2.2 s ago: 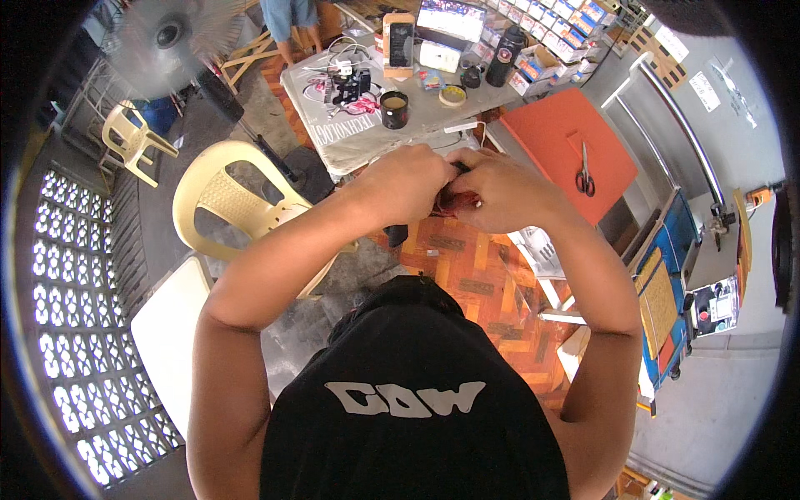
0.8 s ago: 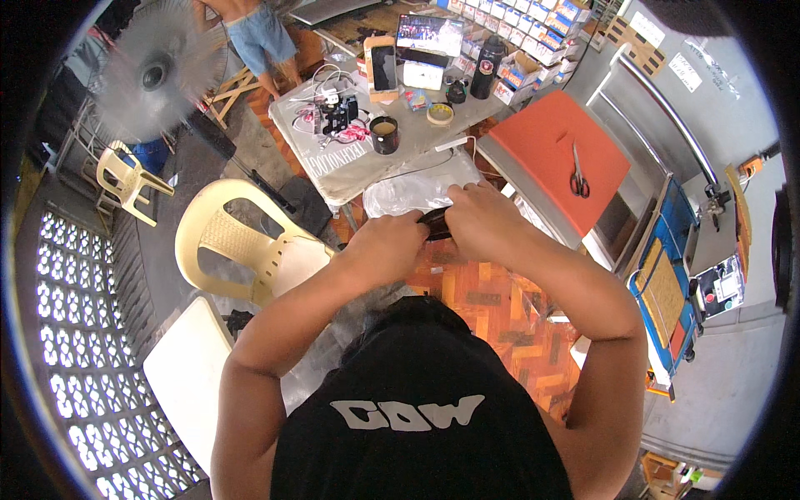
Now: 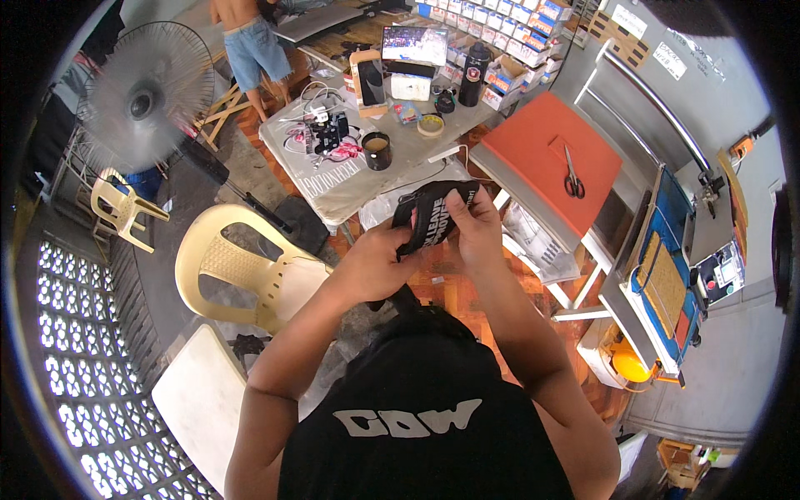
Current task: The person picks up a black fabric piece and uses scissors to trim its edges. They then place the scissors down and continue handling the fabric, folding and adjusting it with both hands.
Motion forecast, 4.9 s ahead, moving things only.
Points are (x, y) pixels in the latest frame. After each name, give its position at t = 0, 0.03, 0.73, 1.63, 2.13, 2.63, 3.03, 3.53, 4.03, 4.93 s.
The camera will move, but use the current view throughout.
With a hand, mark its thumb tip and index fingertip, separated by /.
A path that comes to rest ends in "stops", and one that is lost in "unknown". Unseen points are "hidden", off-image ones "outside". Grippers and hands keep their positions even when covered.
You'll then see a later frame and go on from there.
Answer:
black zip pouch with white lettering: (431, 212) (431, 213) (428, 211) (425, 210) (416, 221) (424, 210) (417, 230) (422, 235) (429, 239) (318, 250)
black fabric arm sleeve: (402, 299) (400, 300) (387, 297) (387, 295) (392, 294) (394, 292) (395, 289) hidden hidden (439, 235)
left hand: (422, 249)/(423, 229) (424, 253)/(424, 230) (430, 249)/(420, 230) (427, 254)/(414, 226) (429, 256)/(416, 237) (407, 235)/(405, 209) (391, 224)/(385, 198) (406, 245)/(403, 236) (389, 267)/(381, 257) (327, 255)/(322, 239)
right hand: (454, 196)/(445, 190) (453, 196)/(445, 192) (442, 200)/(437, 193) (437, 201)/(443, 191) (413, 221)/(420, 203) (432, 204)/(427, 187) (419, 213)/(413, 199) (418, 251)/(422, 222) (443, 203)/(442, 198) (452, 245)/(449, 221)

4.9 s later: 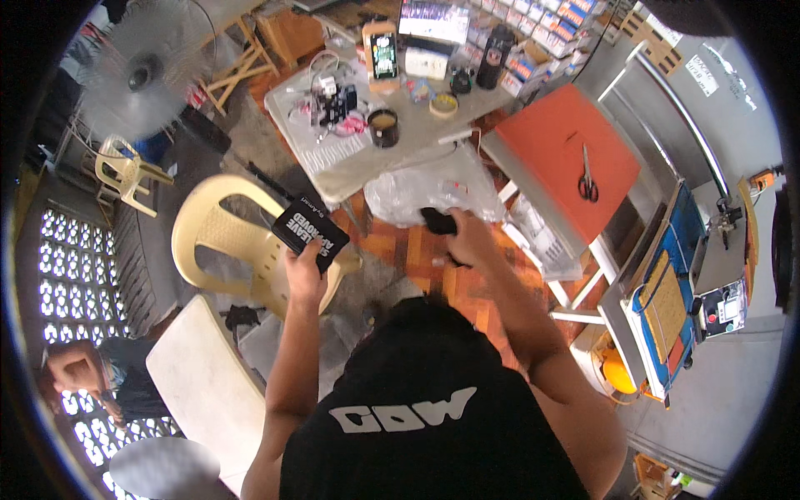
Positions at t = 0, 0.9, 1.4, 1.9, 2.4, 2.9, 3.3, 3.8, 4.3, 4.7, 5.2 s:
black zip pouch with white lettering: (310, 232) (345, 299) (359, 325) (360, 314) hidden hidden hidden hidden hidden hidden hidden
black fabric arm sleeve: (440, 224) (479, 327) (477, 317) (480, 319) (491, 312) (485, 248) (472, 246) (512, 232) (561, 186) (564, 200) (568, 215)
left hand: (320, 238)/(316, 221) (348, 393)/(357, 377) (353, 352)/(361, 332) (347, 333)/(353, 322) (339, 349)/(342, 345) (337, 329)/(332, 326) (473, 231)/(475, 222) (502, 196)/(488, 184) (568, 139)/(560, 125) (576, 160)/(569, 150) (549, 176)/(553, 171)
right hand: (453, 236)/(452, 210) (472, 324)/(463, 332) (467, 320)/(478, 324) (472, 320)/(479, 327) (486, 315)/(489, 316) (495, 233)/(498, 238) (485, 219)/(485, 216) (556, 223)/(557, 211) (599, 170)/(613, 174) (620, 187)/(631, 185) (607, 214)/(615, 213)

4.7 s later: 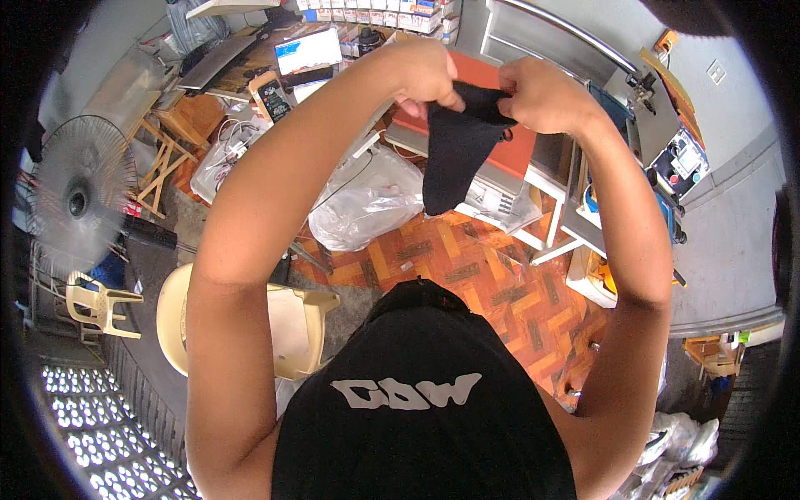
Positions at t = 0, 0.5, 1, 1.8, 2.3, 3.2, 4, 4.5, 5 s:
black fabric arm sleeve: (460, 144) (477, 157) (484, 176) (463, 150) (449, 135) (448, 112) (467, 101) (482, 94) (493, 82)
left hand: (453, 105)/(445, 101) (444, 133)/(447, 128) (455, 152)/(449, 146) (457, 170)/(455, 166) (449, 169)/(445, 166) (454, 151)/(446, 135) (492, 151)/(483, 147) (481, 160)/(474, 144) (495, 170)/(492, 173)
right hand: (502, 106)/(513, 99) (509, 137)/(519, 133) (514, 161)/(523, 158) (442, 168)/(434, 166) (440, 119)/(429, 121) (413, 102)/(429, 86) (431, 81)/(456, 59) (445, 81)/(477, 57) (445, 49)/(487, 26)

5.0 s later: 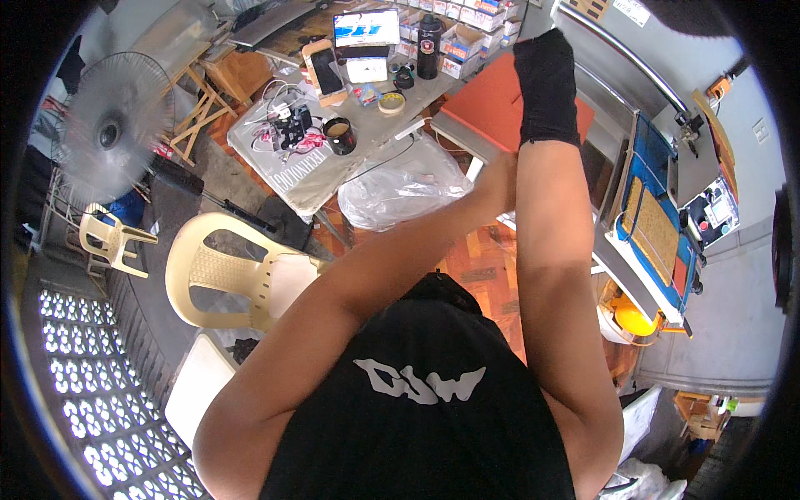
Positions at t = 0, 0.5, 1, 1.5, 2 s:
black fabric arm sleeve: (548, 90) (543, 96) (531, 94) (562, 111) (545, 107)
left hand: (536, 176)/(531, 179) (545, 147)/(546, 130) (573, 158)/(566, 151) (536, 171)/(546, 158) (605, 184)/(598, 177)
right hand: (505, 49)/(549, 35) (499, 49)/(547, 32) (481, 74)/(525, 42) (514, 57)/(541, 40) (518, 94)/(519, 46)

